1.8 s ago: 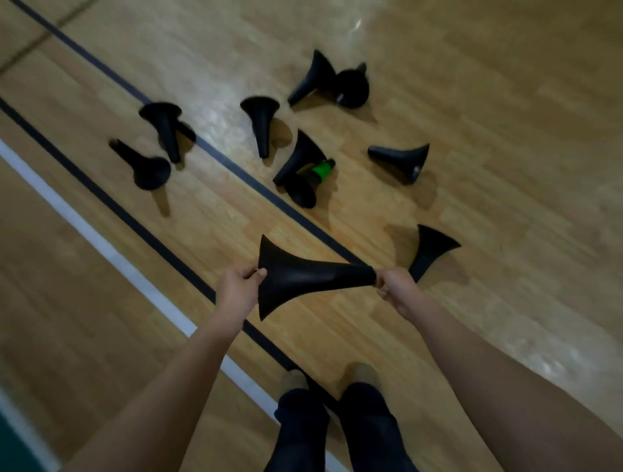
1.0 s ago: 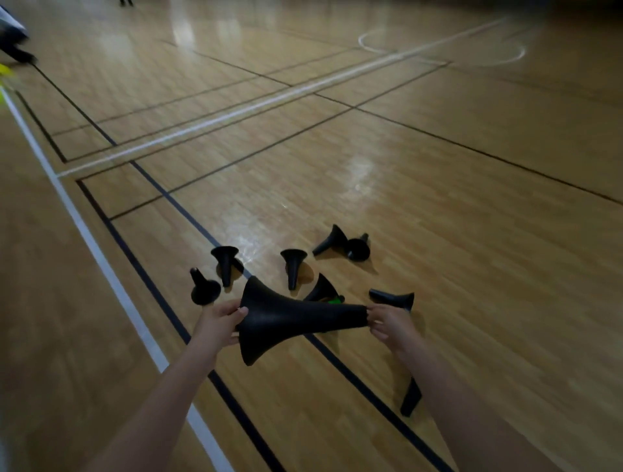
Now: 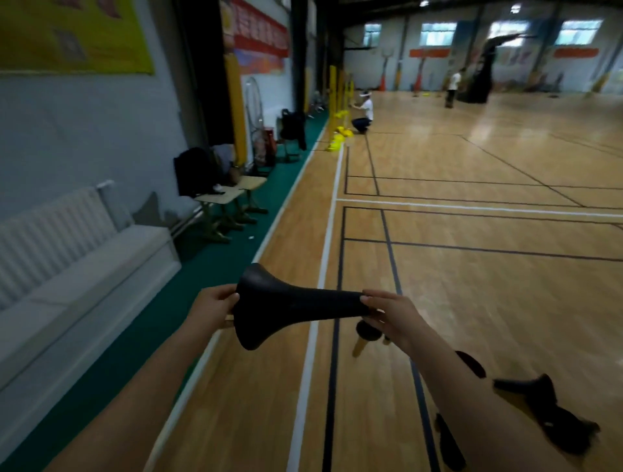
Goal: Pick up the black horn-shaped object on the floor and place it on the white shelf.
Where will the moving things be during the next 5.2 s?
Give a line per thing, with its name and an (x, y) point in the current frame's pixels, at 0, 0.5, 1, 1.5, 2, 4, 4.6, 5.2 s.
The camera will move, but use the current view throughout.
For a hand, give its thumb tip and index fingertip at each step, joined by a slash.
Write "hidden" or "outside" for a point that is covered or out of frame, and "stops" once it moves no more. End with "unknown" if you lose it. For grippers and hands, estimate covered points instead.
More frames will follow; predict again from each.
black plastic horn: (287, 305) (13, 387) outside outside outside outside outside outside
left hand: (237, 295)/(247, 288) outside outside outside outside outside outside outside
right hand: (362, 301)/(360, 295) (155, 326)/(155, 318) outside outside outside outside outside outside

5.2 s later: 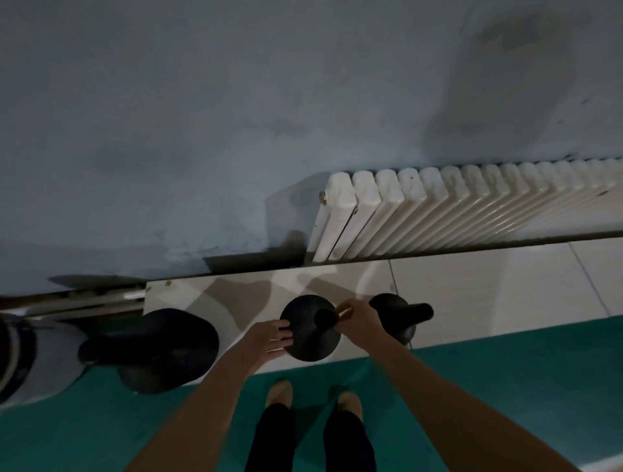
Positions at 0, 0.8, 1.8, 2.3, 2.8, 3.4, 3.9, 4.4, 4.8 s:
black plastic horn: (312, 326) (325, 350) hidden hidden hidden hidden hidden hidden hidden
left hand: (279, 331)/(289, 328) (334, 230)/(338, 222) outside outside unknown
right hand: (340, 325)/(337, 315) (418, 266)/(419, 254) outside unknown

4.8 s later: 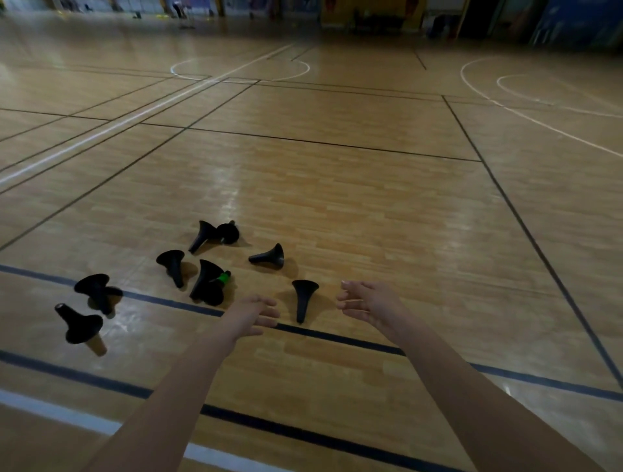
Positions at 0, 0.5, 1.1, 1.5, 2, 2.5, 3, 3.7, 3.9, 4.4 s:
left hand: (265, 306)/(276, 306) (299, 252)/(307, 255) (343, 212)/(346, 216) (312, 202)/(315, 205) (285, 185)/(288, 189) (292, 176)/(294, 179) (285, 224)/(287, 225) (301, 285)/(302, 286) (302, 300)/(300, 303) (302, 311)/(300, 319)
right hand: (341, 281)/(339, 288) (366, 230)/(363, 237) (388, 187)/(385, 193) (348, 176)/(345, 182) (313, 161)/(313, 166) (308, 157)/(307, 161) (306, 194)/(307, 198) (313, 256)/(310, 257) (314, 271)/(311, 271) (316, 287)/(307, 283)

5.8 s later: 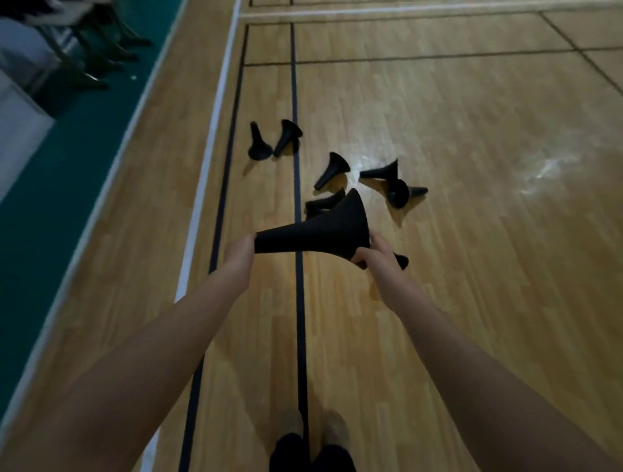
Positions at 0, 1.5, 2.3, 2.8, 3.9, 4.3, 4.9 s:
black plastic horn: (323, 234) outside outside outside outside outside outside
left hand: (254, 233)/(250, 238) outside outside outside outside outside outside
right hand: (352, 256)/(359, 226) outside outside outside outside outside outside

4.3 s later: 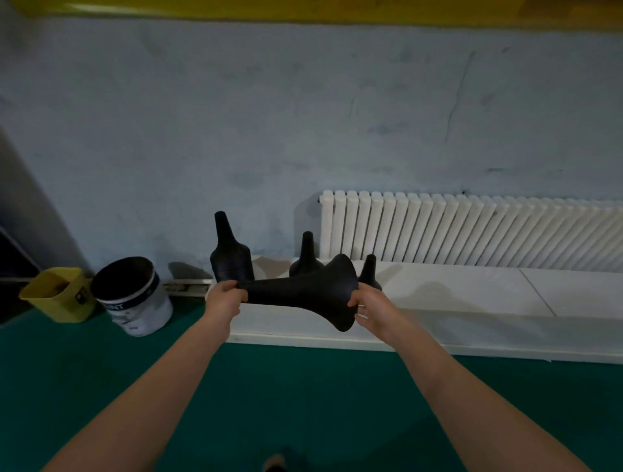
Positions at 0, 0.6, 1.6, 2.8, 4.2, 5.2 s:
black plastic horn: (309, 292) (286, 220) (301, 213) (311, 240) (313, 219) hidden
left hand: (243, 296)/(238, 282) (244, 215)/(239, 213) (284, 193)/(277, 194) (306, 227)/(306, 222) (346, 188)/(350, 189) (425, 255)/(429, 258)
right hand: (349, 306)/(341, 289) (316, 234)/(313, 229) (321, 232)/(322, 233) (325, 256)/(325, 252) (380, 184)/(376, 186) (469, 284)/(466, 284)

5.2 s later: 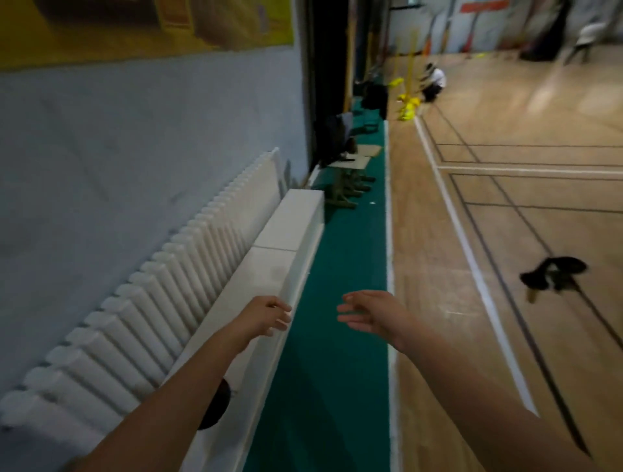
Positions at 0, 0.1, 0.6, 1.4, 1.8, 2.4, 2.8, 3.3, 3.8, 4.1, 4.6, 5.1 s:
left hand: (283, 316)/(289, 314) (330, 311)/(336, 311) (598, 350)/(607, 356) outside outside outside outside outside outside outside outside outside
right hand: (347, 298)/(342, 300) (400, 302)/(393, 304) outside outside outside outside outside outside outside outside outside outside

